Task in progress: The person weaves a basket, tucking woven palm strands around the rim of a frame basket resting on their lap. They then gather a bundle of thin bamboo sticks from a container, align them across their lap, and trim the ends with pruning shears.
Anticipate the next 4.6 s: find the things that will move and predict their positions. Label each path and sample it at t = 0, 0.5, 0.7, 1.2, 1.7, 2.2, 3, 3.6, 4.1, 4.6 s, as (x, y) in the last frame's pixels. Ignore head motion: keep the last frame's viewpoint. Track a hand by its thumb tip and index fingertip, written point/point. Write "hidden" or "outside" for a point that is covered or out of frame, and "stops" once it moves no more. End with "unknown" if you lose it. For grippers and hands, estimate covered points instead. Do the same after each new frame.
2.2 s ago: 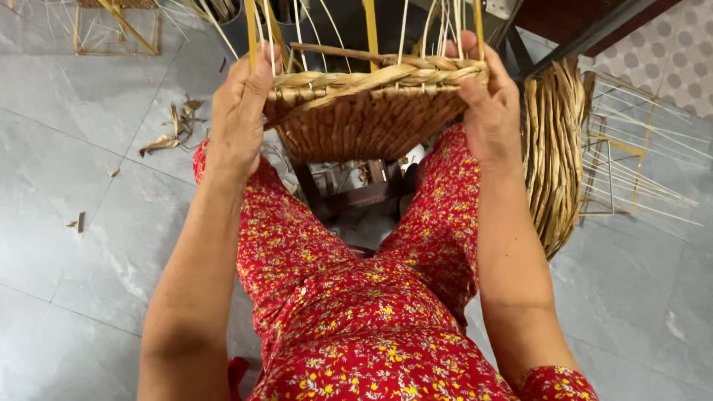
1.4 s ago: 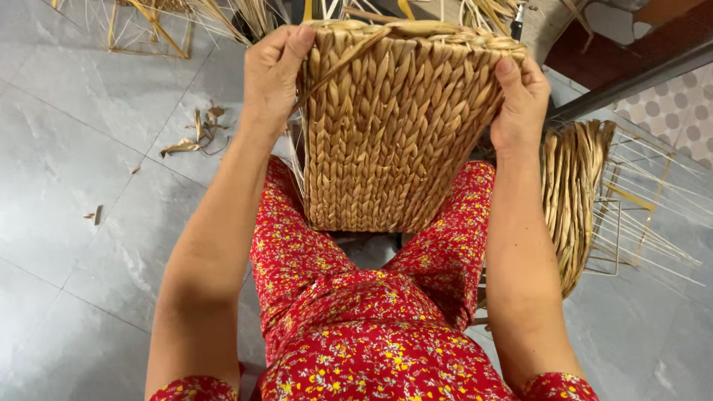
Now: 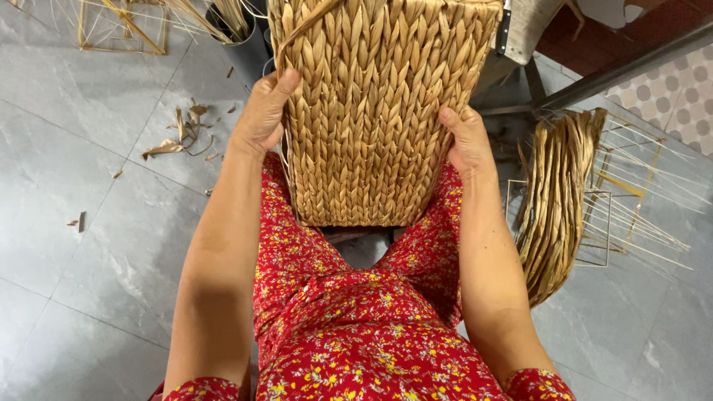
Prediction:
partly woven basket with yellow wire frame: (373, 109) (371, 111) (369, 112) (354, 102) (384, 142) (408, 193) (477, 210) (693, 378) outside (680, 193)
left hand: (295, 73)/(309, 73) (278, 79)/(265, 64) (284, 131)/(285, 125) (304, 137)/(302, 111) (338, 201)/(335, 191) (362, 239)/(361, 228) (375, 274)/(395, 262) (457, 282)/(472, 275) (478, 276)/(495, 260) (488, 261)/(501, 248)
right hand: (442, 107)/(436, 95) (463, 96)/(458, 81) (467, 124)/(465, 113) (466, 145)/(455, 129) (568, 169)/(542, 148) (579, 168)/(588, 148) (656, 205)/(622, 192) outside outside outside

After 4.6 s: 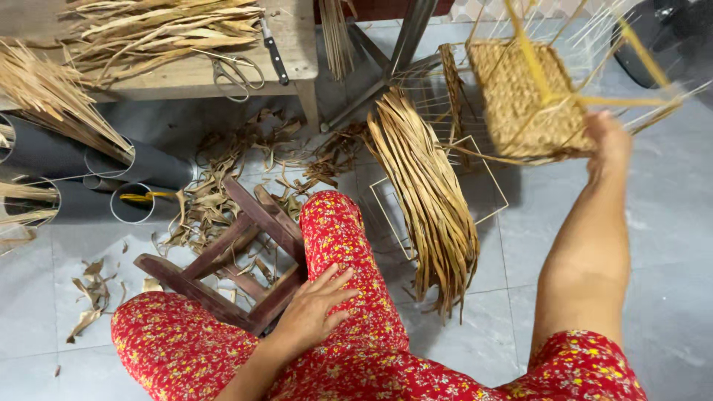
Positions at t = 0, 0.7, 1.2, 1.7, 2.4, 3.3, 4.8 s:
partly woven basket with yellow wire frame: (535, 98) (505, 120) stops
small dark red wooden stool: (231, 262) (231, 262) (231, 262) (225, 278) (205, 269) (204, 261) (188, 281)
left hand: (347, 317)/(356, 292) (331, 354)/(346, 315) (288, 375)/(293, 334) (138, 375)/(134, 353) (73, 352)/(72, 339) (125, 309)/(95, 293) (138, 328)/(140, 311)
right hand: (604, 94)/(588, 98) (553, 172)/(555, 161) (351, 211)/(351, 203) (215, 397)/(192, 353) (167, 334)/(168, 294) (163, 248)/(186, 230) (240, 195)/(235, 189)

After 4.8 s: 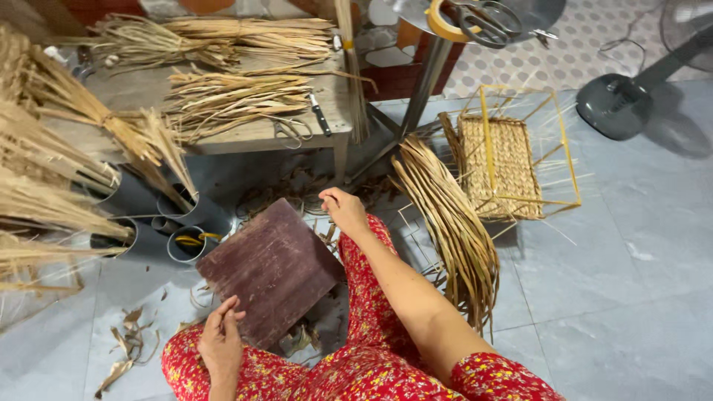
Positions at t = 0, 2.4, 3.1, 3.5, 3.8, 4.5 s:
small dark red wooden stool: (270, 272) (279, 254) (281, 241) stops
long bundle of bamboo sticks tied with yellow tape: (345, 28) (345, 28) outside outside outside hidden
right hand: (322, 192)/(317, 189) (262, 172)/(267, 158) outside outside outside unknown

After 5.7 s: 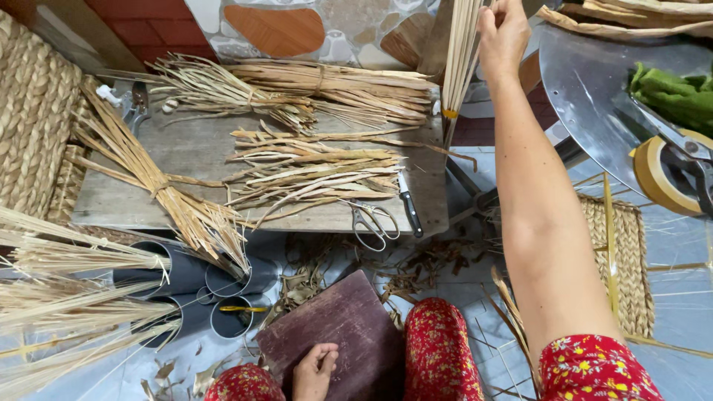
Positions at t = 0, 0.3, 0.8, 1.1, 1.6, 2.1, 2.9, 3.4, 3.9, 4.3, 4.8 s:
long bundle of bamboo sticks tied with yellow tape: (462, 45) (455, 53) (448, 46) (434, 24) outside outside outside outside outside outside outside
left hand: (336, 350)/(337, 343) (339, 352)/(339, 346) (343, 350)/(343, 344) (343, 347)/(342, 341) (341, 351)/(342, 344) outside/(158, 347) outside outside outside outside outside
right hand: (485, 3)/(490, 12) (465, 16)/(474, 19) (432, 22)/(462, 13) (428, 24)/(441, 29) outside (105, 265)/(60, 240) outside outside outside outside outside

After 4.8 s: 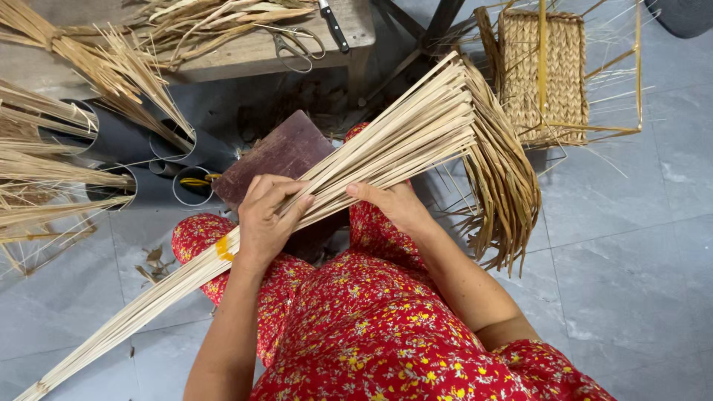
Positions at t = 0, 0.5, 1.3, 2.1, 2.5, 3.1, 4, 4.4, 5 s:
long bundle of bamboo sticks tied with yellow tape: (232, 245) (232, 247) (224, 254) (212, 266) (188, 282) (176, 293) (181, 283) (211, 264) (207, 265)
left hand: (310, 198)/(305, 184) (308, 198)/(305, 189) (307, 206)/(305, 197) (307, 209)/(303, 202) (312, 209)/(308, 201) (307, 210)/(307, 205) (304, 208)/(305, 206) (311, 201)/(311, 193) (311, 203)/(311, 198)
right hand: (352, 188)/(352, 163) (365, 215)/(359, 210) (415, 159)/(407, 160) (400, 166)/(393, 147) (400, 162)/(394, 161) (395, 165)/(393, 175) (413, 154)/(407, 166) (409, 157)/(406, 154) (392, 153)/(385, 147)

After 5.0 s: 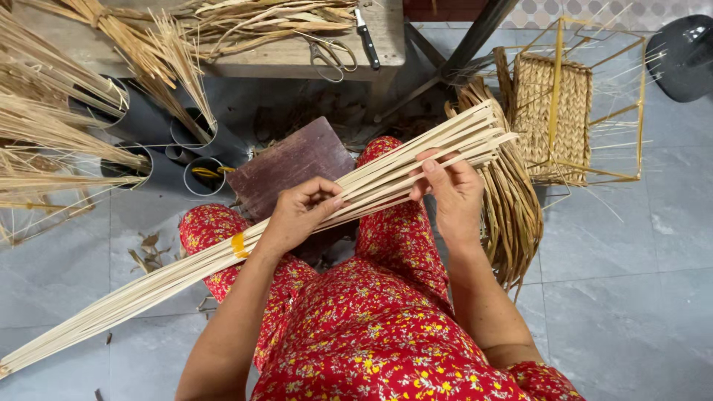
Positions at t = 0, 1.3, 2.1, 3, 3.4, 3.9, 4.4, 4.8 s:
long bundle of bamboo sticks tied with yellow tape: (242, 245) (240, 245) (225, 254) (223, 257) (218, 260) stops
few long thin bamboo strips: (446, 163) (534, 157) (500, 146) (499, 164) (498, 171) (382, 178) (312, 158) (224, 174)
left hand: (339, 202)/(340, 197) (340, 218)/(346, 211) (353, 214)/(361, 208) (337, 225)/(345, 221) (408, 198)/(417, 180) (319, 196)/(333, 180) outside (175, 270)/(155, 259)
right hand: (429, 162)/(422, 156) (658, 140)/(650, 145) (553, 131)/(542, 138) unknown

